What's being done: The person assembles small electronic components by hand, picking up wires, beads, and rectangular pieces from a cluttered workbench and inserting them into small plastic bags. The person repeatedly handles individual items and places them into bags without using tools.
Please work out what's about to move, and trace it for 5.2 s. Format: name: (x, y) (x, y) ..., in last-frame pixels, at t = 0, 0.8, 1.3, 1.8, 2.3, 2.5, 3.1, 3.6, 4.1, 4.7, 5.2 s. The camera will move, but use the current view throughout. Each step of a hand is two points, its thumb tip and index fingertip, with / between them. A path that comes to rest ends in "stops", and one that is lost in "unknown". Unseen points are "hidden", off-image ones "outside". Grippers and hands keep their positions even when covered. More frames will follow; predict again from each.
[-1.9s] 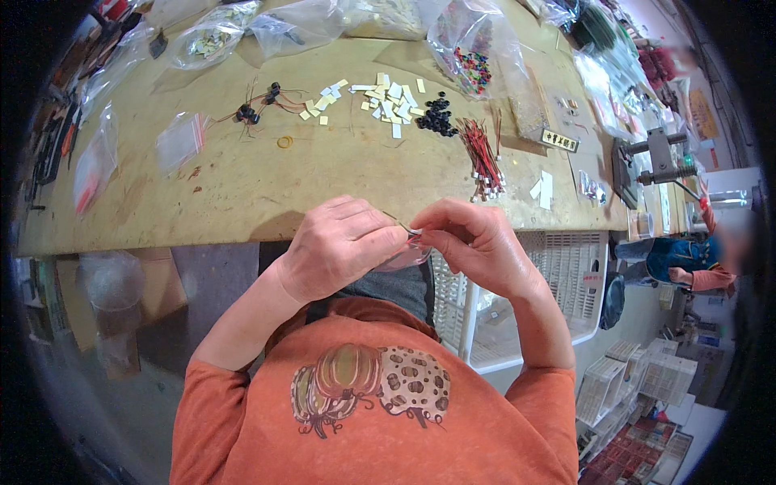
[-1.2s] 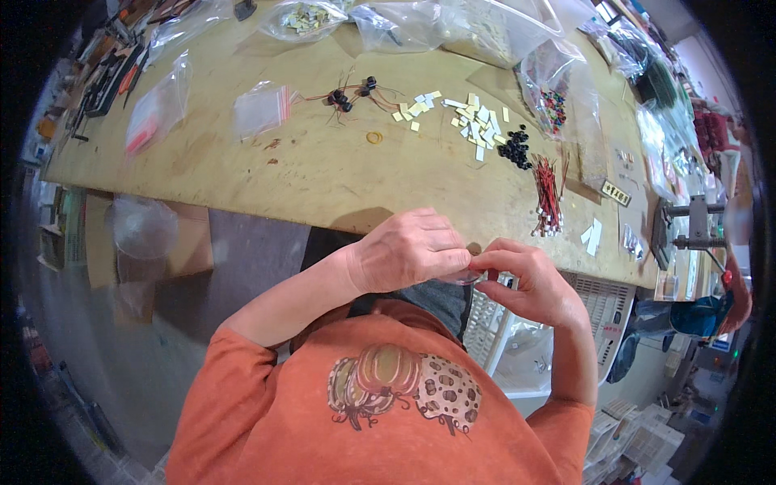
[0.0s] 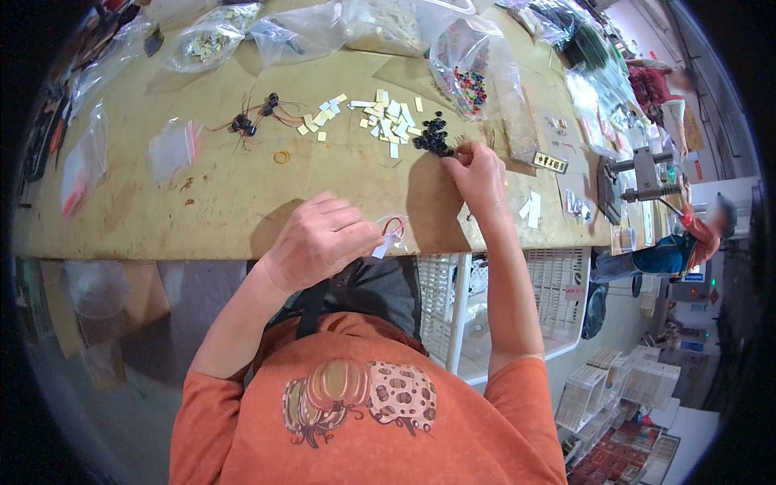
small clear zip bag: (390, 238) (389, 239) (386, 236) (383, 233) (384, 243) (389, 259) (410, 256) (393, 253) (371, 240) (359, 238) (355, 246)
small yellow-white rectangular pad: (394, 150) (394, 150) (394, 150) (394, 150) (394, 150) (394, 150) (391, 163) (323, 134) (332, 165) (350, 223) hidden
right hand: (448, 160)/(459, 153) (453, 156)/(455, 151) (449, 149)/(452, 142) (401, 226)/(405, 215) (401, 243)/(398, 230) (411, 261)/(407, 252) (428, 264)/(431, 255) (420, 263)/(419, 255) (396, 251)/(392, 240) (379, 251)/(368, 234) (383, 255)/(376, 247)

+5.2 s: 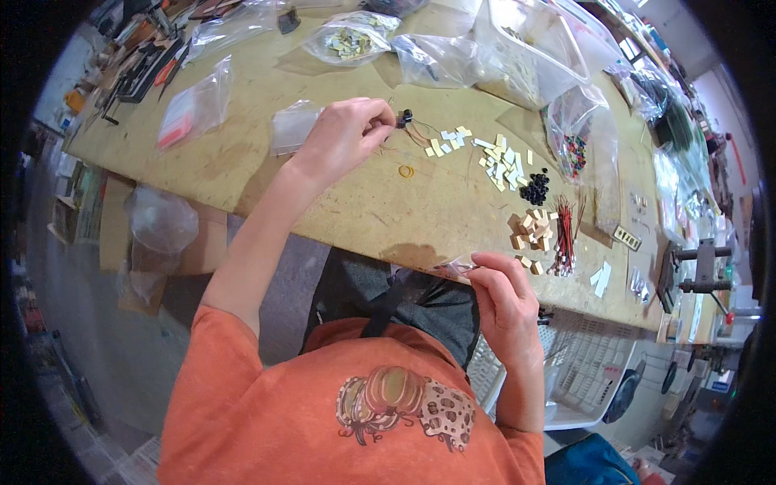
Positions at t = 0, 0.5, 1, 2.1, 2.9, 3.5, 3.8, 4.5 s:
small clear zip bag: (453, 268) (454, 265) (445, 244) hidden (503, 311) (556, 231) (550, 220) (544, 196)
black buzzer with wires: (376, 125) (376, 125) (423, 174) hidden hidden (538, 227) (531, 222) (530, 194)
left hand: (391, 134)/(390, 131) (373, 115)/(375, 110) (414, 181)/(424, 159) (434, 287)/(444, 276) (497, 306)/(501, 301) (542, 218)/(547, 210) (534, 216)/(541, 209) (534, 177)/(536, 174)
right hand: (474, 283)/(472, 274) (474, 279)/(474, 268) (463, 262)/(459, 253) (459, 299)/(458, 281) (509, 312)/(519, 303) (624, 215)/(623, 203) (608, 217)/(612, 210) (633, 196)/(632, 194)

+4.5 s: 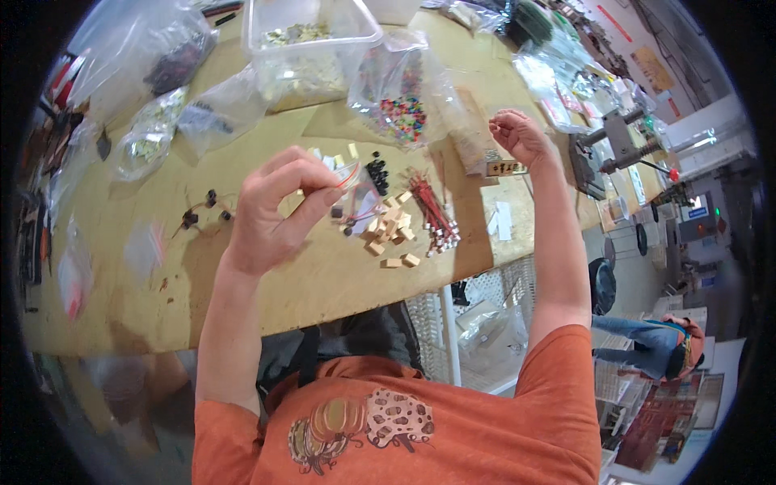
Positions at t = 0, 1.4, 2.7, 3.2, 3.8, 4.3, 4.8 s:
small clear zip bag: (355, 204) (356, 200) (369, 205) (366, 186) (358, 179) stops
small metal parts: (495, 127) (495, 127) (414, 191) hidden hidden hidden hidden
left hand: (335, 190)/(333, 188) (336, 195)/(338, 191) (367, 220)/(365, 214) (352, 207)/(356, 201) (349, 199)/(348, 193) stops
right hand: (498, 116)/(497, 114) (498, 118)/(490, 115) (440, 128)/(391, 172) (440, 136)/(427, 137) (435, 210)/(437, 202) (430, 183)/(432, 179) (425, 179)/(430, 175)

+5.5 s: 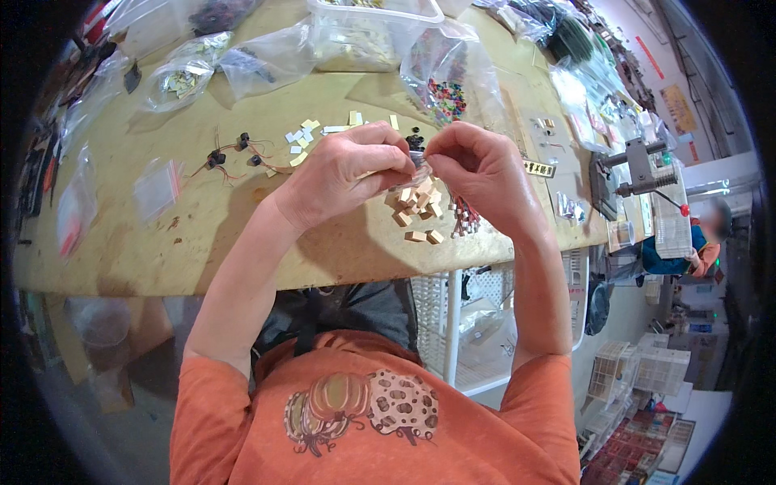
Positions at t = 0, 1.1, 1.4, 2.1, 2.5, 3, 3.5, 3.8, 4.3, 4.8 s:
small clear zip bag: (411, 175) (395, 147) (398, 153) stops
handful of colored beads: hidden hidden (434, 93) (454, 105) (466, 87) (457, 107) (460, 109) (459, 114) (461, 120) (450, 103)
left hand: (399, 178)/(405, 169) (377, 136)/(374, 134) (384, 144)/(379, 142) (387, 145)/(382, 143) (385, 147)/(381, 144) stops
right hand: (432, 159)/(430, 157) (439, 99)/(456, 93) (420, 97)/(435, 93) (479, 85)/(446, 91) (477, 80)/(460, 80) (471, 100)/(449, 91) (468, 100)/(449, 97) (490, 101)/(446, 99) (479, 103)/(447, 103) (460, 94)/(443, 92)

